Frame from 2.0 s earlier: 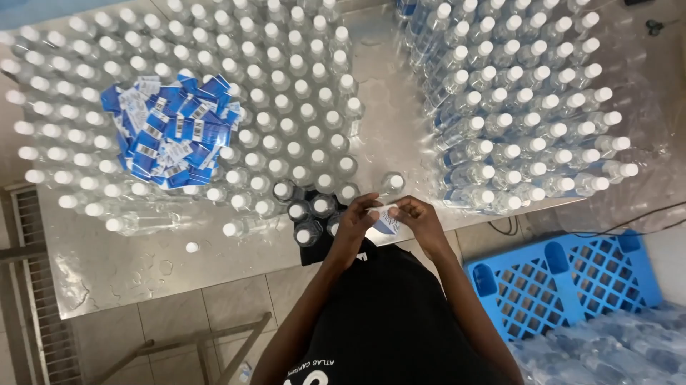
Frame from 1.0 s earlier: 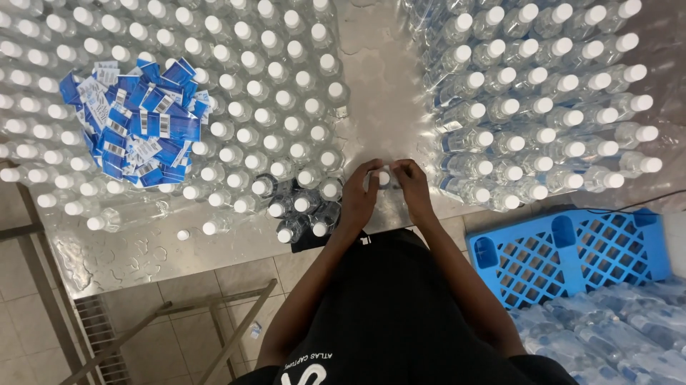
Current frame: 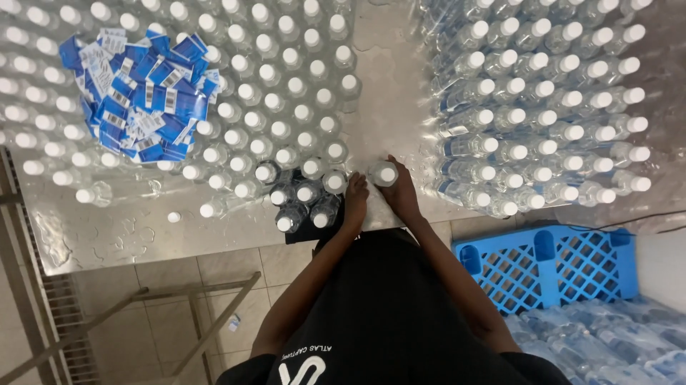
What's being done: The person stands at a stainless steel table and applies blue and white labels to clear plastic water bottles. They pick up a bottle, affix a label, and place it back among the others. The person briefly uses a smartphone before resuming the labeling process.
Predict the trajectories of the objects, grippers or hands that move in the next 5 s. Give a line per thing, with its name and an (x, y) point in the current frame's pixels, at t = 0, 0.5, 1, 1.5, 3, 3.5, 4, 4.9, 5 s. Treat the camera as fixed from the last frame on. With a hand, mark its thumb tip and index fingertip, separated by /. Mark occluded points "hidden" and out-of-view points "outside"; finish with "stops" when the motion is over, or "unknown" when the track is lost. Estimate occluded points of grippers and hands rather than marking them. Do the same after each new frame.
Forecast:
clear water bottle with white cap: (384, 173) (384, 173) (383, 173) (380, 155) outside stops
clear water bottle with white cap: (348, 90) (348, 90) (348, 90) (348, 90) (360, 120) (374, 163) (380, 162) (386, 153) (386, 153)
blue and white label: (376, 175) (378, 174) (377, 176) (377, 164) outside stops
blue and white label: hidden hidden hidden hidden hidden (222, 132) (361, 183) (382, 151) (381, 152)
left hand: (366, 186)/(356, 172) (372, 187)/(363, 173) (368, 186)/(364, 172) (356, 222)/(364, 212) (190, 120)/(195, 99) (213, 136)/(203, 127) (346, 180)/(342, 171) (371, 160)/(380, 137) (371, 161)/(379, 136)
right hand: (373, 182)/(390, 154) (371, 185)/(390, 154) (367, 189)/(395, 155) (384, 149)/(383, 138) (360, 118)/(366, 102) (367, 160)/(380, 140) (376, 183)/(378, 183) (382, 166)/(383, 163) (382, 163)/(383, 162)

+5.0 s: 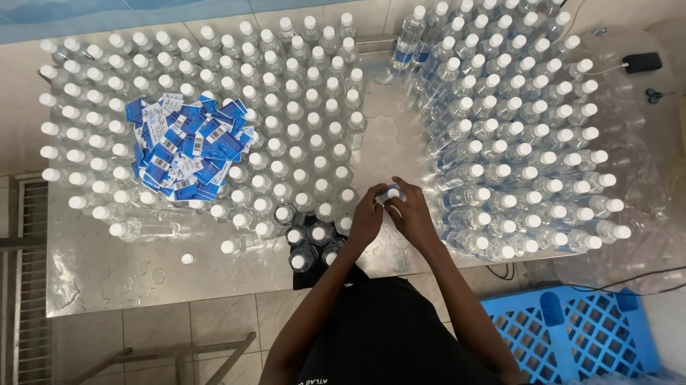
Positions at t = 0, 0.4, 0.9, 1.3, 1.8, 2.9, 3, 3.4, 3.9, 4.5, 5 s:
clear water bottle with white cap: (391, 197) (390, 197) (387, 196) (386, 196) (388, 174) hidden hidden hidden (416, 57) stops
clear water bottle with white cap: (355, 127) (355, 127) (355, 127) (355, 127) (355, 127) (355, 127) (356, 124) (370, 159) (384, 201) stops
blue and white label: hidden hidden hidden hidden hidden hidden hidden hidden (210, 143) (342, 198) (387, 222)
left hand: (377, 204)/(385, 184) (382, 208)/(378, 184) (382, 270)/(390, 259) (379, 267)/(385, 260) (390, 255)/(398, 248) (326, 233)/(336, 227) (283, 218)/(294, 216) (221, 160)/(230, 138) (210, 148)/(208, 142) (327, 198)/(318, 191) (372, 218)/(374, 212)
right hand: (387, 206)/(388, 206) (386, 209)/(410, 173) (376, 210)/(400, 171) (374, 214)/(397, 174) (392, 169)/(391, 162) (389, 82)/(385, 86) (361, 125)/(358, 107) (367, 154)/(373, 140) (381, 206)/(387, 192) (348, 210)/(353, 187) (398, 230)/(399, 226)

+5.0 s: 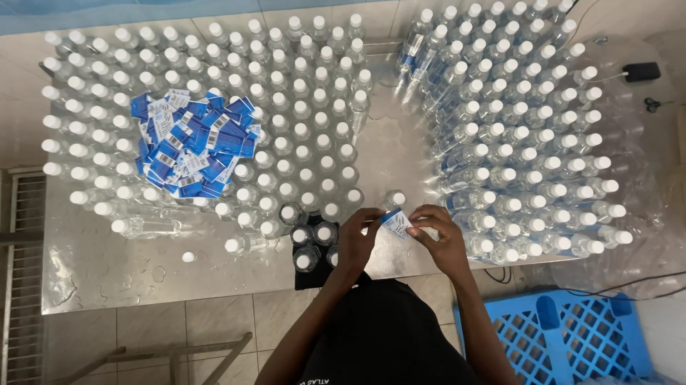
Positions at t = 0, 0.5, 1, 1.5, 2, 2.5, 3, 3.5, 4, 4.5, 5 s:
clear water bottle with white cap: (396, 201) (401, 197) (398, 197) (392, 200) (392, 200) (395, 195) (403, 131) (421, 69) stops
clear water bottle with white cap: (358, 109) (358, 109) (358, 109) (358, 109) (358, 109) (358, 109) (358, 109) (358, 109) (358, 109) (360, 114) (403, 208)
blue and white label: (396, 222) (399, 199) (396, 198) (388, 203) (385, 203) (390, 199) (398, 141) hidden hidden hidden hidden
blue and white label: hidden hidden hidden hidden hidden hidden hidden hidden hidden (248, 178) (339, 210)
blue and white label: hidden hidden hidden hidden hidden hidden hidden hidden hidden (253, 184) (331, 210)
left hand: (381, 218)/(383, 211) (383, 190)/(389, 181) (386, 200)/(391, 182) (370, 221)/(377, 200) (336, 248)/(347, 230) (326, 240)/(335, 224) (306, 241)/(310, 228) (285, 212)/(277, 198) (225, 145)/(228, 136) (248, 193)/(242, 187) (340, 210)/(335, 203)
right hand: (407, 230)/(408, 226) (406, 208)/(410, 209) (394, 209)/(413, 172) (389, 212)/(401, 179) (382, 216)/(394, 185) (390, 199)/(395, 183) (407, 120)/(408, 110) (417, 68)/(429, 36) (371, 173)/(370, 153) (354, 104)/(362, 97) (398, 206)/(405, 199)

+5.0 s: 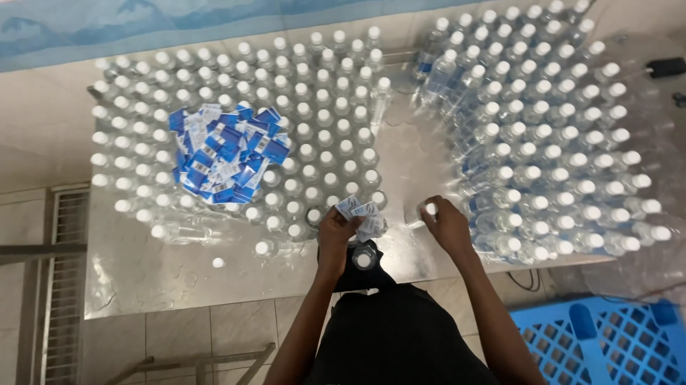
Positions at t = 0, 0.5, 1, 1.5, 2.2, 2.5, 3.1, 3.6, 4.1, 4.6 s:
clear water bottle with white cap: (424, 212) (432, 213) (432, 213) (426, 213) (431, 212) (430, 211) (423, 213) (423, 213) (431, 187) (452, 82)
blue and white label: (362, 214) (404, 229) (450, 224) (425, 212) (428, 214) (426, 214) (417, 215) (416, 216) (424, 198) hidden
blue and white label: (355, 214) (387, 238) (393, 241) (387, 237) (392, 238) (394, 237) (380, 241) (379, 245) (379, 234) (355, 256)
left hand: (364, 214)/(359, 207) (398, 234)/(393, 231) (396, 232)/(402, 230) (392, 228)/(399, 229) (395, 229)/(401, 231) (399, 226)/(404, 229) (384, 229)/(391, 230) (383, 233)/(390, 233) (378, 231)/(384, 221) (359, 250)/(341, 248)
right hand: (420, 210)/(426, 203) (412, 237)/(414, 218) (451, 228)/(453, 226) (423, 224)/(427, 225) (422, 221)/(432, 200) (419, 223)/(443, 185) (409, 226)/(435, 192) (405, 228)/(433, 192) (432, 185)/(431, 174) (454, 80)/(458, 67)

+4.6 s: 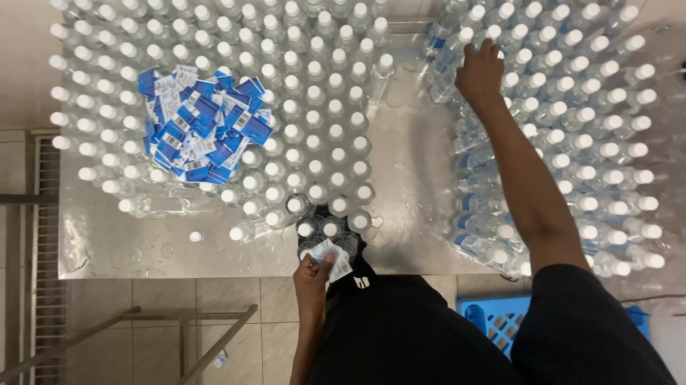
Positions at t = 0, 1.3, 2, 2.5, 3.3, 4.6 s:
clear water bottle with white cap: (461, 73) (452, 84) stops
clear water bottle with white cap: (381, 77) (408, 217) (415, 213) (414, 213) (422, 205) (407, 209)
blue and white label: (329, 259) (380, 247) (413, 231) (412, 216) (420, 207) (401, 211)
left hand: (333, 255)/(316, 247) (386, 241)/(376, 238) (401, 224)/(409, 203) (398, 220)/(412, 198) (408, 215)/(410, 195) (394, 229)/(386, 197)
right hand: (464, 69)/(470, 54) (406, 225)/(413, 209) (418, 251)/(421, 249) (406, 234)/(412, 231) (428, 205)/(427, 204) (401, 219)/(417, 188)

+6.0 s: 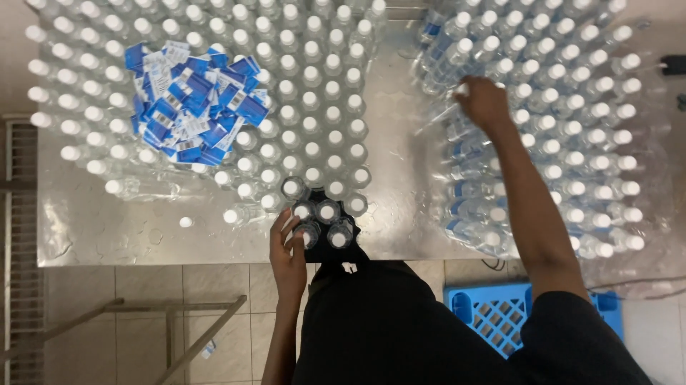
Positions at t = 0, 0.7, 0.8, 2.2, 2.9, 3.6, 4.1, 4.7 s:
clear water bottle with white cap: (374, 17) (374, 17) (374, 17) (409, 197) (417, 192) (420, 192) (426, 191) (408, 190)
blue and white label: hidden hidden hidden (289, 168) (400, 223) (420, 193) (435, 191) (403, 192)
left hand: (296, 234)/(286, 210) (251, 192)/(242, 173) (252, 190)/(244, 170) (283, 160)/(278, 158) (405, 219)/(387, 217) (413, 182)/(415, 180) (419, 177)/(420, 174) (383, 231)/(389, 206)
right hand: (456, 95)/(461, 83) (374, 16)/outside (371, 18)/outside (400, 201)/(417, 184) (412, 220)/(418, 209) (432, 194)/(434, 189) (418, 198)/(450, 164) (396, 201)/(426, 166)

